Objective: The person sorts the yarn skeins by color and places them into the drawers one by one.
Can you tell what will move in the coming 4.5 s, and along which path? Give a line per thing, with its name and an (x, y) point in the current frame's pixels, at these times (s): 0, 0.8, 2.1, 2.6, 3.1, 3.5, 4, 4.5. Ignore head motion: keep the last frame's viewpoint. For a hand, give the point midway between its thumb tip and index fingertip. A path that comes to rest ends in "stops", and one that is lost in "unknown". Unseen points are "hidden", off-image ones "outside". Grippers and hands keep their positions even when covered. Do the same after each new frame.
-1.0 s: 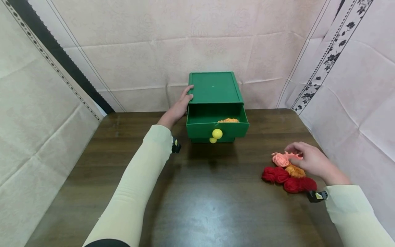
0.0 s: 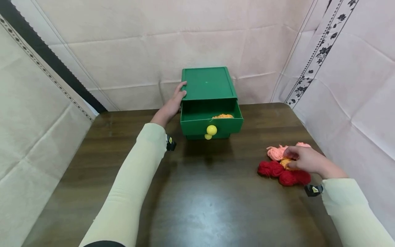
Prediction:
orange yarn skein: (286, 163) (287, 163) (283, 150) (279, 143) (274, 137) (270, 130) (263, 122) (256, 114)
right hand: (284, 163) (282, 166) (278, 152) (273, 145) (269, 139) (265, 132) (259, 124) (253, 116)

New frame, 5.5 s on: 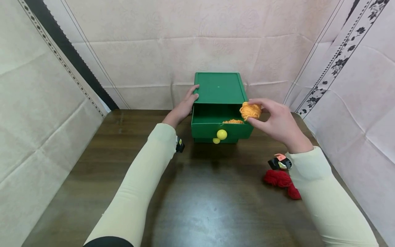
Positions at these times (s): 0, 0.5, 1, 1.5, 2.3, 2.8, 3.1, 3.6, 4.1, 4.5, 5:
orange yarn skein: (251, 111) (241, 110) (233, 109) (227, 110) (202, 115) stops
right hand: (247, 112) (238, 110) (229, 111) (223, 113) (221, 115) (223, 118) (224, 121) (223, 129) (220, 136) stops

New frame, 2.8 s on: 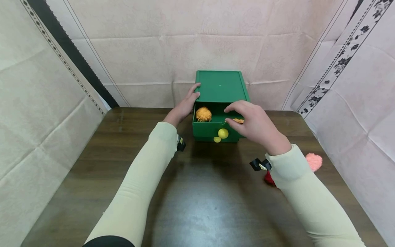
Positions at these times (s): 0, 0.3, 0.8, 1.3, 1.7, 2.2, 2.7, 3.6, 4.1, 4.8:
green drawer with yellow knob: (223, 123) (223, 123) (223, 123) (224, 123) (224, 123) (224, 121) (226, 118) (224, 113) (223, 111) (223, 109)
right hand: (225, 117) (226, 120) (224, 128) (222, 135) (221, 138) (222, 136) (222, 129) (220, 120) (220, 116) (220, 114)

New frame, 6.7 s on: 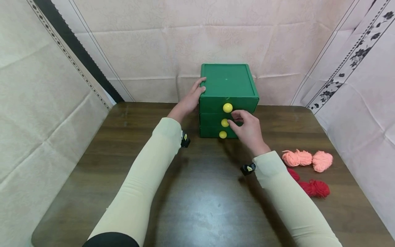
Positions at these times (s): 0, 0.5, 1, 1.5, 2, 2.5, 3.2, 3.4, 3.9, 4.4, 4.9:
green drawer with yellow knob: (225, 121) (225, 121) (226, 121) (226, 121) (226, 122) (225, 123) (225, 125) (226, 126) (226, 127) (226, 128) (226, 131)
right hand: (228, 118) (224, 121) (222, 124) (221, 124) (221, 124) (221, 126) (221, 130) (221, 131) (220, 135) (221, 138) (221, 143)

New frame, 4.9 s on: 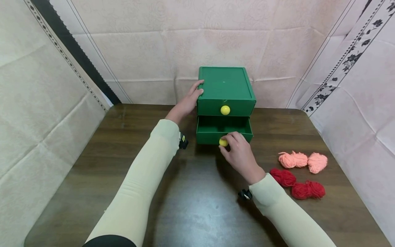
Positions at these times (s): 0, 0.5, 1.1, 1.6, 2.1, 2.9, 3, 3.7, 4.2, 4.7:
red yarn skein: (283, 177) (283, 177) (283, 177) (283, 177) (283, 177) (283, 177) (283, 177) (283, 177) (283, 177) (275, 176)
right hand: (219, 144) (219, 147) (220, 147) (224, 148) (235, 148) (255, 152) (258, 154) (268, 163) (269, 168) (270, 174)

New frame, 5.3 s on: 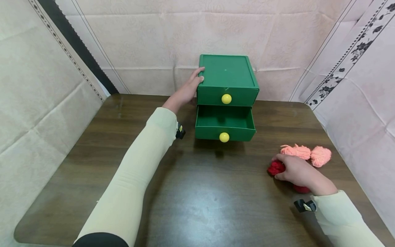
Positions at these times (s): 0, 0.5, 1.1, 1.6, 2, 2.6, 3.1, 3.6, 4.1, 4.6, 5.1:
red yarn skein: (277, 167) (278, 166) (276, 161) (276, 151) (276, 144) (276, 137) (275, 131) (272, 125) (264, 123) (256, 120) (249, 118)
right hand: (271, 170) (271, 167) (270, 161) (270, 151) (270, 143) (268, 136) (265, 128) (261, 123) (253, 120) (247, 117) (240, 117)

